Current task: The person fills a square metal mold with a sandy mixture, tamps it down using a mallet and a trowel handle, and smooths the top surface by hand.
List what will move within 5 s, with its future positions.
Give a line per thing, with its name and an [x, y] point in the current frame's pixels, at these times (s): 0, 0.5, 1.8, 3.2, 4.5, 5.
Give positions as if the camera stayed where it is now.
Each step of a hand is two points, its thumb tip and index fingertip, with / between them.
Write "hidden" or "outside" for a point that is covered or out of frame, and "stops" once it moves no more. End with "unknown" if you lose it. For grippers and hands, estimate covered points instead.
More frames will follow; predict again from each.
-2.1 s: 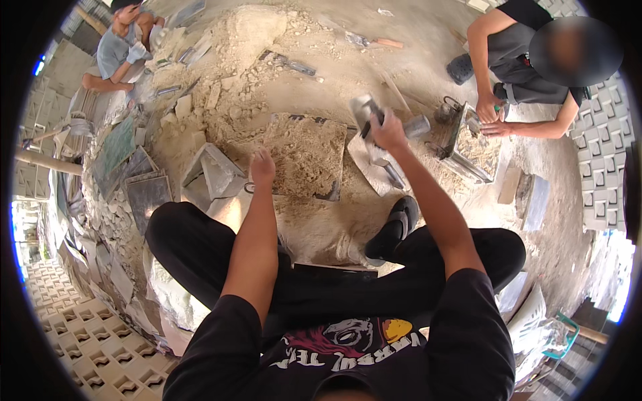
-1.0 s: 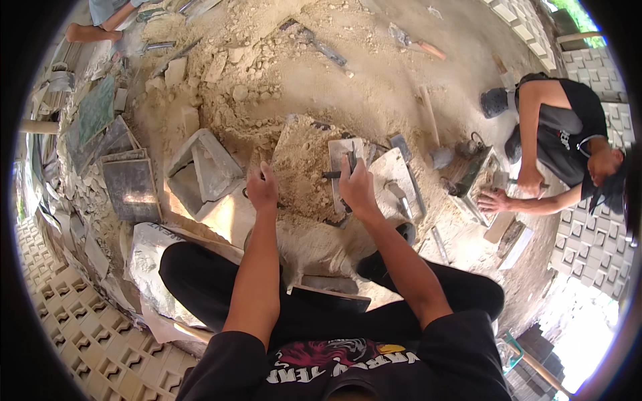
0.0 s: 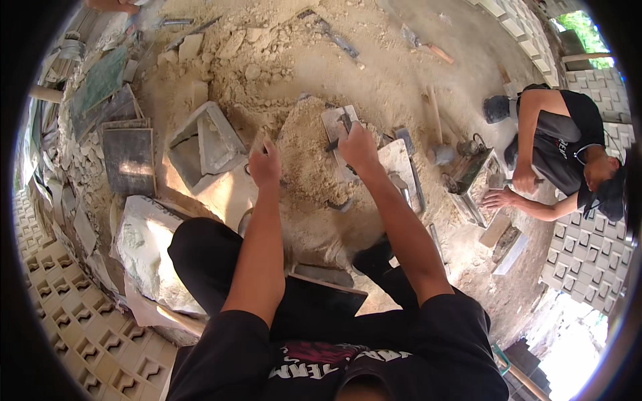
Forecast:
small rectangular trowel with dark handle: [343, 141] [328, 135] [295, 149] [314, 176] [317, 130] [322, 128]
left hand: [267, 142]/[267, 155] [268, 141]/[271, 156] [251, 113]/[252, 117] [260, 176]/[236, 132] [242, 187]/[217, 139] [245, 173]/[224, 124]
right hand: [339, 126]/[351, 130] [324, 118]/[337, 123] [293, 141]/[306, 143] [315, 165]/[328, 167] [313, 116]/[324, 122] [321, 112]/[334, 115]

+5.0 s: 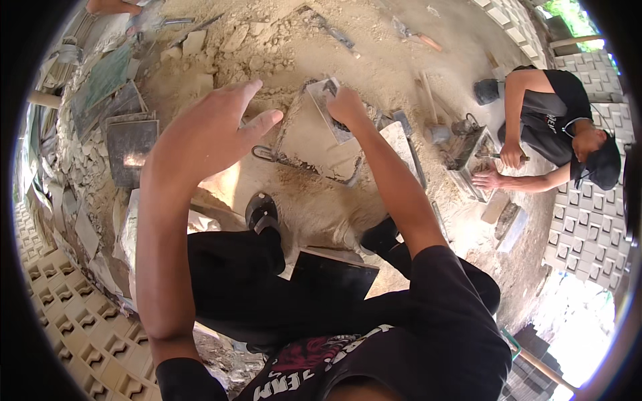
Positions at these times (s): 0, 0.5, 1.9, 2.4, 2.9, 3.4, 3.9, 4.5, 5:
small rectangular trowel with dark handle: [330, 108] [361, 128] [299, 155] [324, 160] [375, 198] [383, 191] [393, 196] stops
left hand: [278, 121]/[255, 85] [281, 130]/[254, 98] [270, 136]/[249, 105] [311, 111]/[293, 89] [339, 147]/[336, 119] [363, 160]/[368, 136] [361, 157]/[368, 130] unknown
right hand: [329, 94]/[340, 98] [358, 111]/[367, 119] [293, 134]/[303, 135] [320, 149]/[331, 155] [375, 204]/[381, 200] [383, 192]/[388, 187] [396, 188]/[406, 184] [389, 168]/[398, 164] [385, 164]/[393, 173]

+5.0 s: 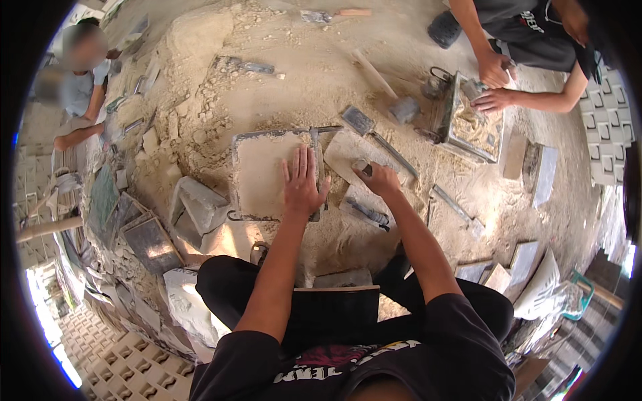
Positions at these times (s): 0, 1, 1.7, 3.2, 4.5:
mallet with wooden handle: [392, 95] [394, 93] [350, 116] [288, 174] [263, 196]
left hand: [326, 178]/[307, 149] [326, 180]/[308, 151] [329, 180]/[310, 150] [208, 208]/[191, 180] unknown
right hand: [354, 172]/[371, 173] [373, 93]/[387, 82] [357, 119]/[349, 115] [312, 195]/[313, 171] [290, 214]/[288, 191]

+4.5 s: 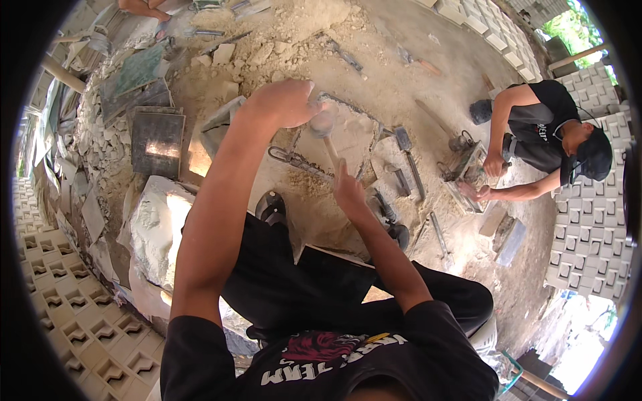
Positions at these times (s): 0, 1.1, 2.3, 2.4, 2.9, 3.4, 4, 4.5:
mallet with wooden handle: [329, 143] [335, 154] [350, 125] [350, 142] [341, 137] [359, 149] [364, 175] [372, 163]
right hand: [334, 172]/[343, 153] [344, 195]/[351, 176] [350, 169]/[360, 155] [350, 175]/[358, 162] [348, 179]/[359, 166] [364, 188]/[373, 176] [367, 209]/[375, 202] [375, 192]/[386, 181]

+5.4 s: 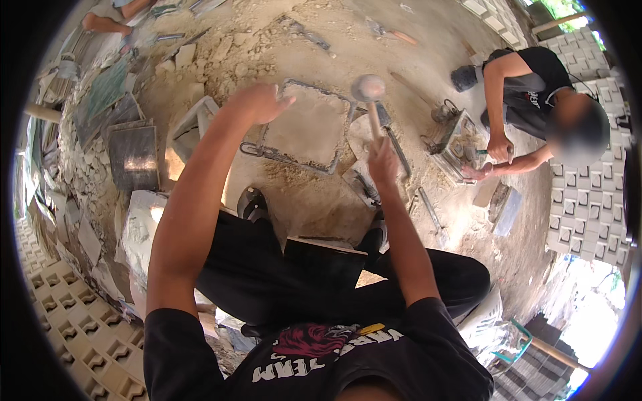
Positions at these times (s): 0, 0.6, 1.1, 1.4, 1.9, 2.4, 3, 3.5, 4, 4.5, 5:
small rectangular trowel with dark handle: [362, 186] [362, 186] [362, 186] [362, 186] [372, 175] [316, 107] [292, 105] [282, 128] [287, 153] [363, 178] [370, 184]
mallet with wooden handle: [373, 110] [407, 136] [410, 131] stops
large flat float with rounded end: [365, 142] [365, 142] [375, 140] [378, 136] stops
left hand: [296, 100]/[272, 89] [297, 141]/[282, 118] [255, 129]/[246, 128] [261, 127]/[254, 126] [258, 128]/[255, 129] [261, 130]/[261, 132] [260, 129]/[261, 131] [237, 143]/[250, 127] [245, 136]/[251, 127] [319, 134]/[303, 115] [316, 134]/[301, 115]
right hand: [370, 143]/[378, 143] [371, 155]/[384, 154] [379, 139]/[390, 140] [379, 142]/[390, 138] [374, 171]/[381, 172] [320, 100]/[329, 99] [293, 103]/[303, 102] [285, 135]/[293, 132] [291, 156]/[299, 154] [362, 179]/[369, 177] [379, 151]/[390, 142]

